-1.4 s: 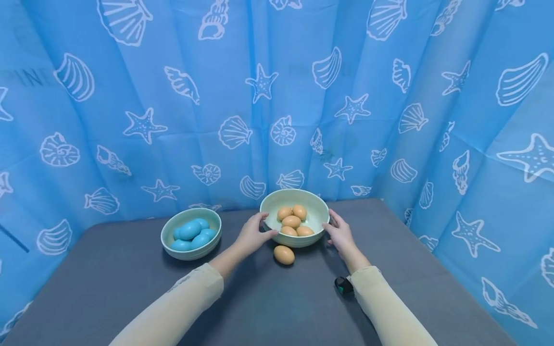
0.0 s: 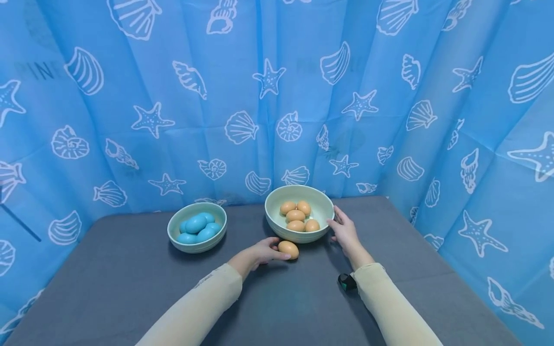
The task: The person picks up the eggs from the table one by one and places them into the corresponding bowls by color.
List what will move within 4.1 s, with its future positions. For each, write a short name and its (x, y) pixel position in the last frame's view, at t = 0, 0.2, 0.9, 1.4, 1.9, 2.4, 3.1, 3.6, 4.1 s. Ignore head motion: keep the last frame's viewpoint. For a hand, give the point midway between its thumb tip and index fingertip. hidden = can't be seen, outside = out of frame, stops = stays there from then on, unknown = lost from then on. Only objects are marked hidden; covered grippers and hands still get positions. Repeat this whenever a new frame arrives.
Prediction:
brown egg: (288, 250) (288, 250) (287, 254) (287, 252) (285, 238) (293, 218) (299, 214) (307, 225) hidden
left hand: (290, 248) (291, 247) (294, 255) (292, 252) (290, 238) (298, 218) (307, 212) (313, 229) unknown

